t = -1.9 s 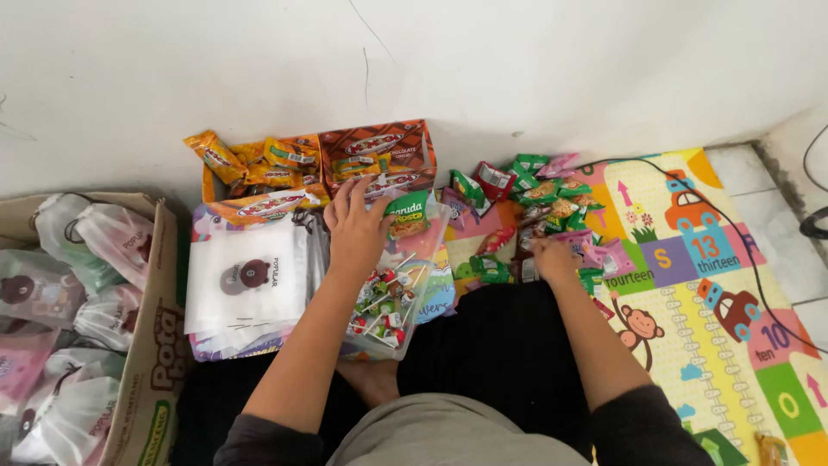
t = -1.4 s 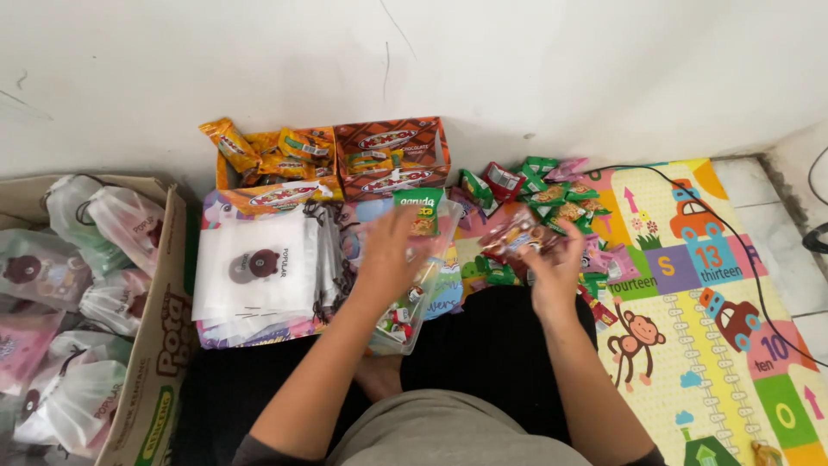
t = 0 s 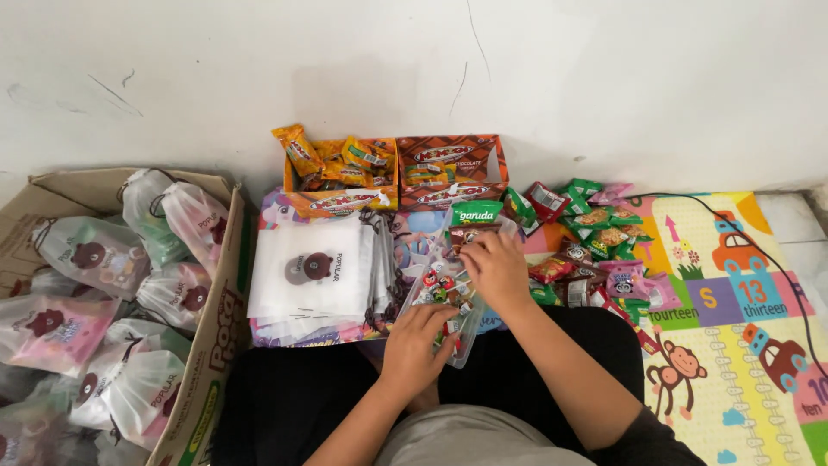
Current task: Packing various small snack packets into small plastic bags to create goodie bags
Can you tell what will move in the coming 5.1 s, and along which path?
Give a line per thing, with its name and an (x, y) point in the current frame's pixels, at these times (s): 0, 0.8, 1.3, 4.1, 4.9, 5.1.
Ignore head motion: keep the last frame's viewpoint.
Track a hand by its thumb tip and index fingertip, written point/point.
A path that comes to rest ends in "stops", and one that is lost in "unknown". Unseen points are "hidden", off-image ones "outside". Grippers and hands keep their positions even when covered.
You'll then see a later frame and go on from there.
yellow Momogi snack packet: (298, 150) (295, 150) (316, 126) (462, 256) stops
frosted bear-print drawstring bag: (313, 268) (313, 268) (313, 268) (312, 267) (361, 266) (377, 273)
left hand: (457, 332)/(458, 311) (404, 342)/(410, 328) (387, 344)/(390, 328) unknown
right hand: (461, 256)/(465, 249) (328, 163)/(311, 150) (327, 155)/(325, 139) (373, 296)/(362, 288) (409, 294)/(401, 288) (425, 297)/(431, 283)

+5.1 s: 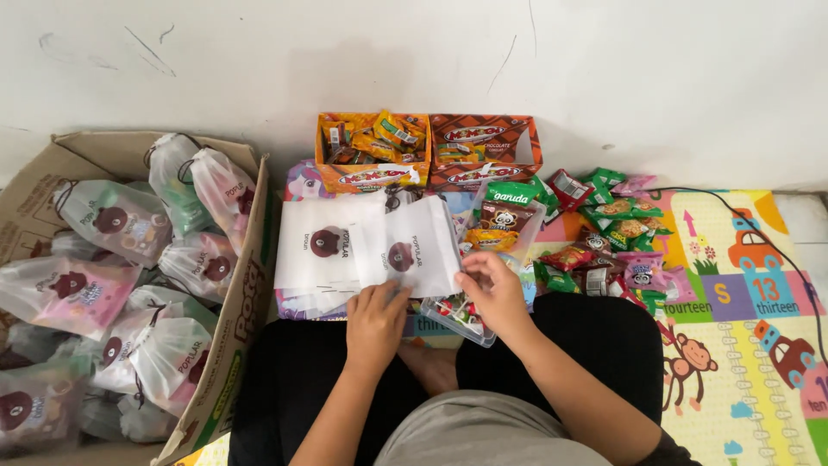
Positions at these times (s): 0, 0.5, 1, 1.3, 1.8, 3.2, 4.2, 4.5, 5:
green Garuda snack packet: (510, 197) (510, 197) (510, 197) (510, 197) (502, 199) (456, 285) (451, 317) (411, 302) (393, 308)
frosted bear-print drawstring bag: (406, 251) (424, 265) (441, 294) (456, 297) (464, 298) (467, 271) (483, 308) (436, 284) (421, 283)
left hand: (403, 302)/(409, 292) (436, 300)/(434, 271) (435, 300)/(434, 296) (430, 302)/(430, 297) (452, 309)/(456, 282) (504, 324)/(529, 281) (452, 285)/(447, 290) (394, 266)/(399, 267) (372, 268)/(383, 277)
right hand: (456, 277)/(461, 264) (457, 293)/(465, 264) (467, 304)/(468, 303) (498, 280)/(495, 271) (510, 196)/(516, 181) (492, 302)/(493, 285) (481, 313)/(471, 301) (504, 274)/(496, 264) (501, 220)/(510, 200)

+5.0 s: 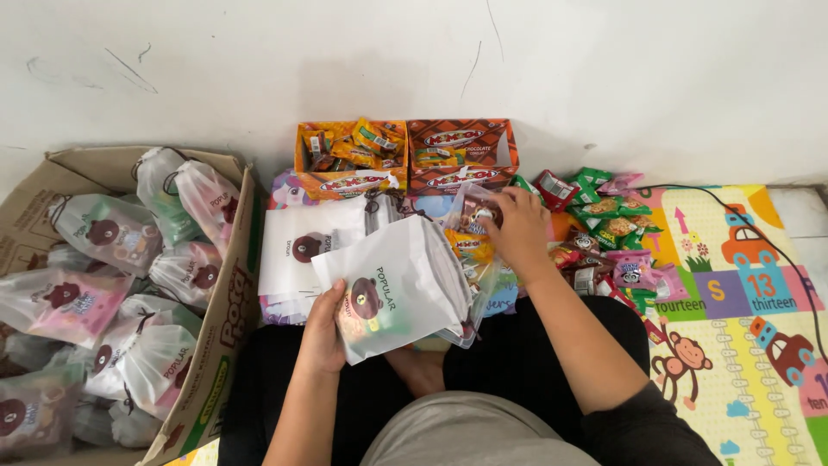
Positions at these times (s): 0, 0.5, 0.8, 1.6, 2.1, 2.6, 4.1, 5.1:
green Garuda snack packet: (370, 313) (376, 306) (388, 310) (409, 324) hidden hidden hidden hidden
brown panda snack packet: (481, 214) (518, 216) (497, 261) (447, 300) (444, 288) (452, 285) (396, 257) (416, 261)
frosted bear-print drawstring bag: (391, 287) (395, 282) (406, 282) (430, 302) (439, 295) (448, 295) (393, 265) (412, 270)
left hand: (347, 274)/(359, 283) (351, 270)/(362, 277) (361, 270)/(370, 272) (372, 277)/(387, 265) (438, 323)/(414, 279) (451, 329)/(406, 256) (393, 287)/(359, 254) (414, 292)/(380, 259)
right hand: (482, 223)/(491, 204) (529, 217)/(553, 204) (505, 259)/(506, 248) (469, 294)/(465, 295) (466, 294)/(462, 289) (481, 312)/(462, 280) (666, 259)/(699, 259) (629, 258)/(637, 250)

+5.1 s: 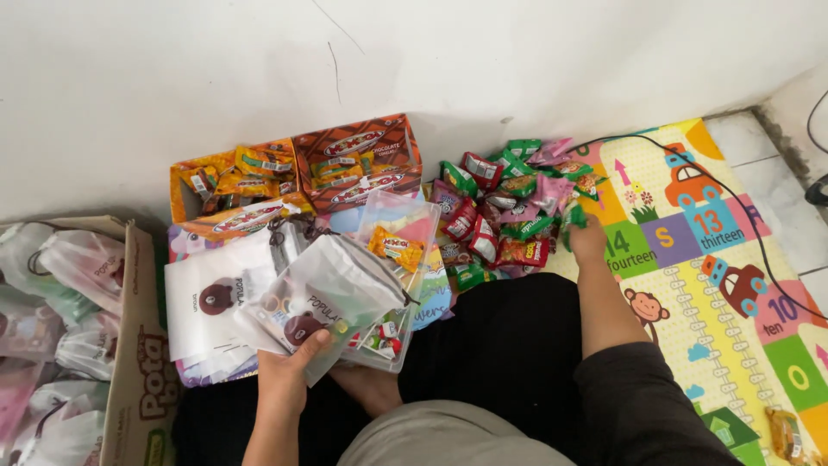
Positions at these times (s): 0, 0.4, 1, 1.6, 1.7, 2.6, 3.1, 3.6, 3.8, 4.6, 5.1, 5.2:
brown panda snack packet: (295, 315) (286, 317) (252, 333) (263, 344) (264, 347) (316, 358) (311, 354) hidden hidden hidden hidden hidden
frosted bear-print drawstring bag: (323, 304) (323, 304) (285, 318) (299, 330) (301, 331) (338, 352) (330, 347) (318, 346) (287, 333) (277, 391) (305, 365) (312, 362)
red and orange snack packet: (523, 251) (523, 251) (528, 223) hidden hidden hidden hidden hidden hidden hidden hidden hidden
left hand: (326, 331)/(288, 300) (324, 332)/(288, 299) (289, 351)/(250, 313) (300, 352)/(274, 327) (299, 356)/(276, 332) (351, 401)/(309, 315) (324, 377)/(295, 308) (304, 354)/(294, 320) (233, 362)/(258, 339) (231, 397)/(251, 326) (304, 384)/(299, 314) (315, 377)/(310, 315)
right hand: (571, 226)/(578, 215) (537, 207)/(580, 195) (543, 211)/(550, 198) (402, 262)/(400, 236) (399, 265)/(397, 237) (383, 341)/(394, 310) (359, 344)/(364, 351) (371, 339)/(356, 333) (395, 285)/(386, 278) (376, 278)/(372, 264) (348, 363)/(343, 364) (345, 360)/(336, 366)

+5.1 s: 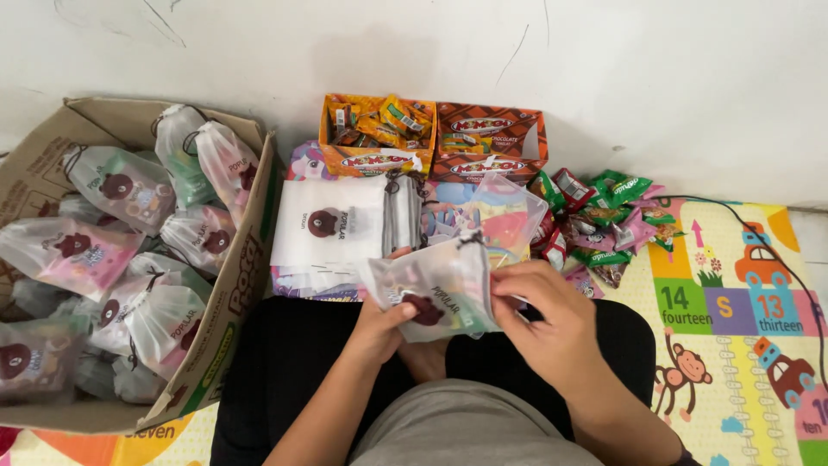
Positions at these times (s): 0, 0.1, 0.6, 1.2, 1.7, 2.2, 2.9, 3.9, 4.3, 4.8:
frosted bear-print drawstring bag: (430, 290) (433, 290) (445, 287) (461, 270) (499, 257) (478, 274) (477, 275) (469, 297) (452, 289) (442, 308)
left hand: (415, 309)/(407, 253) (423, 307)/(415, 257) (425, 300)/(422, 274) (432, 287)/(430, 265) (468, 295)/(450, 256) (455, 286)/(439, 234) (347, 239)/(366, 242) (460, 337)/(462, 255) (456, 325)/(426, 262) (445, 338)/(425, 279)
right hand: (494, 292)/(495, 289) (484, 291)/(481, 291) (486, 293)/(502, 305) (535, 255)/(545, 242) (509, 263)/(526, 235) (515, 283)/(496, 247) (639, 254)/(604, 244) (475, 294)/(478, 273) (503, 312)/(535, 220) (459, 327)/(460, 295)

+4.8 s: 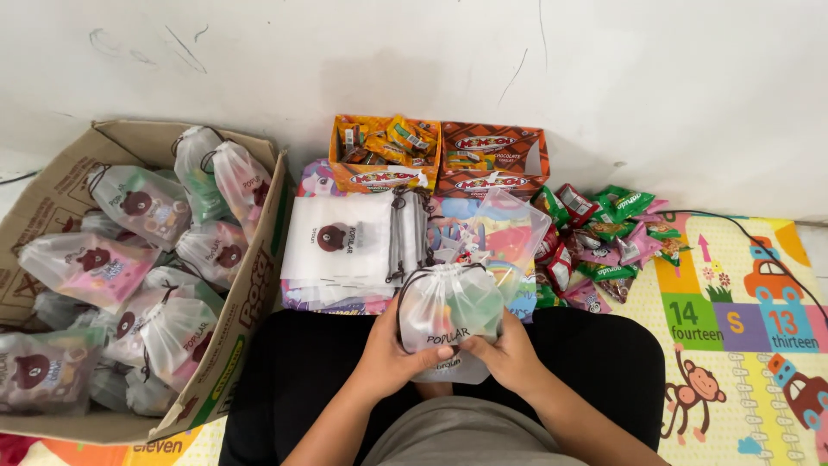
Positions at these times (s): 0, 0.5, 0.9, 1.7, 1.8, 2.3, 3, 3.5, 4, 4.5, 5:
frosted bear-print drawstring bag: (449, 320) (443, 329) (447, 332) (456, 382) (458, 387) (412, 391) (60, 334) (49, 377) (69, 388) (127, 386) (127, 386)
left hand: (451, 348)/(432, 291) (441, 345)/(426, 305) (452, 378)/(422, 292) (443, 411)/(440, 314) (442, 413)/(452, 341) (388, 414)/(399, 364) (97, 340)/(9, 338) (102, 376)/(26, 391) (110, 367)/(102, 370) (252, 283)/(240, 271) (429, 297)/(433, 282)
right hand: (465, 339)/(467, 308) (451, 354)/(458, 311) (466, 351)/(481, 294) (510, 303)/(510, 298) (530, 292)/(528, 292) (551, 280)/(534, 285) (582, 324)/(548, 287) (552, 298)/(540, 268) (605, 247)/(605, 235) (536, 278)/(548, 249) (587, 238)/(634, 213)

